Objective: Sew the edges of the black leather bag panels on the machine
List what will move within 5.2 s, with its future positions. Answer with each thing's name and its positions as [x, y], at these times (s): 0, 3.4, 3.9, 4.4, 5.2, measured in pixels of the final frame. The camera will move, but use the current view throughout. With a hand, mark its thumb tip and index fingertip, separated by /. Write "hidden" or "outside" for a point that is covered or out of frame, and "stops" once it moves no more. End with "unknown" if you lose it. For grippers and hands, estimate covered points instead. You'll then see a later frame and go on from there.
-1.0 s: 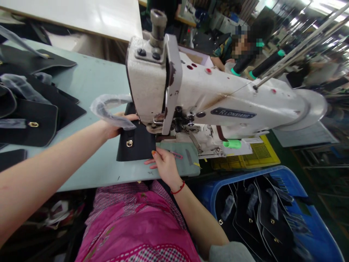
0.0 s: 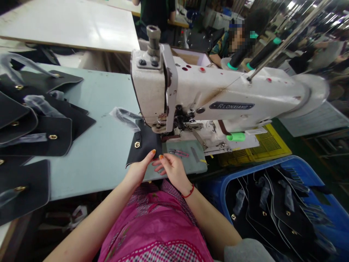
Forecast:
black leather bag panel with wrapped handle: [145, 141] [126, 146] [129, 151] [132, 160] [126, 158]
right hand: [159, 155]/[155, 160] [163, 142]/[157, 149] [153, 141]/[156, 152] [157, 141]/[161, 149] [159, 148]/[164, 157]

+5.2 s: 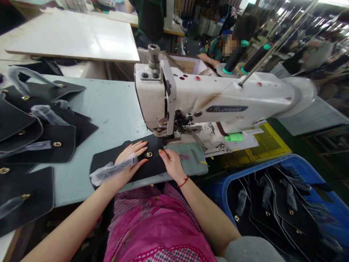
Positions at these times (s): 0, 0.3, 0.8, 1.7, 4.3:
black leather bag panel with wrapped handle: [130, 162] [120, 163] [123, 158] [123, 151] [121, 144]
left hand: [146, 159]/[148, 147] [146, 159]/[147, 152] [146, 154]/[146, 146] [145, 149]/[145, 142] [158, 139]/[154, 147]
right hand: [160, 151]/[166, 160] [161, 150]/[166, 160] [160, 144]/[165, 154] [163, 155]/[163, 165] [162, 162]/[162, 169]

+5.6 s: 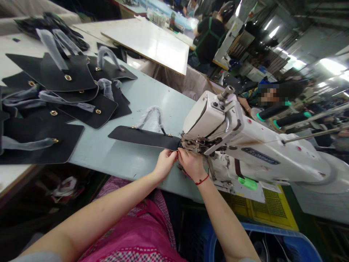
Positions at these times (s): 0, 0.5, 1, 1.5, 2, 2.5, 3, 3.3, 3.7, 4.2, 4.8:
black leather bag panel with wrapped handle: [145, 138] [144, 139] [145, 139] [146, 139] [148, 140] [152, 142] [151, 140] [151, 140] [151, 140] [154, 142] [148, 141]
left hand: [177, 153]/[177, 158] [177, 151]/[180, 153] [176, 151]/[175, 154] [177, 151]/[173, 156] [175, 152]/[170, 156] [175, 154]/[172, 155] [174, 151]/[169, 154] [176, 151]/[170, 155] [175, 151]/[169, 157] [177, 150]/[173, 154] [176, 150]/[169, 154]
right hand: [179, 153]/[179, 151] [178, 153]/[177, 147] [178, 149]/[178, 146] [180, 161]/[177, 158] [180, 152]/[172, 157] [180, 152]/[172, 157] [181, 151]/[172, 157] [182, 152]/[173, 155] [182, 153]/[173, 155] [179, 149]/[173, 153] [177, 151]/[175, 155]

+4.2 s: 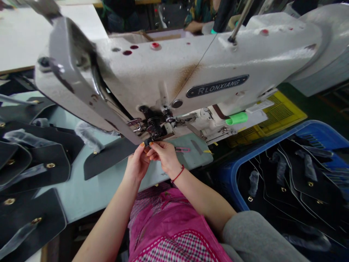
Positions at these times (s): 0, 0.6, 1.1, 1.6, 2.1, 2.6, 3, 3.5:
black leather bag panel with wrapped handle: [113, 155] [107, 159] [102, 159] [101, 157] [103, 158] [124, 175] [113, 186] [114, 186]
left hand: [145, 143]/[148, 148] [148, 142]/[146, 150] [148, 143]/[149, 149] [147, 140]/[145, 148] [146, 137]/[145, 146] [147, 139]/[155, 145] [141, 154]/[146, 154] [141, 135]/[139, 124]
right hand: [149, 140]/[148, 147] [150, 142]/[151, 148] [150, 142]/[151, 148] [158, 157]/[157, 160] [160, 166]/[165, 170] [162, 166]/[165, 169] [159, 149]/[153, 153] [140, 144]/[145, 155]

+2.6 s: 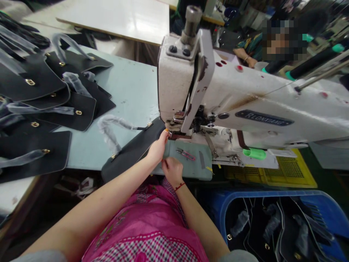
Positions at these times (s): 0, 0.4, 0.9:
black leather bag panel with wrapped handle: [134, 151] [130, 156] [127, 156]
left hand: [166, 131]/[169, 139] [162, 141]/[165, 144] [165, 125]/[169, 116]
right hand: [163, 161]/[165, 165] [173, 145]/[165, 145] [160, 132]/[158, 143]

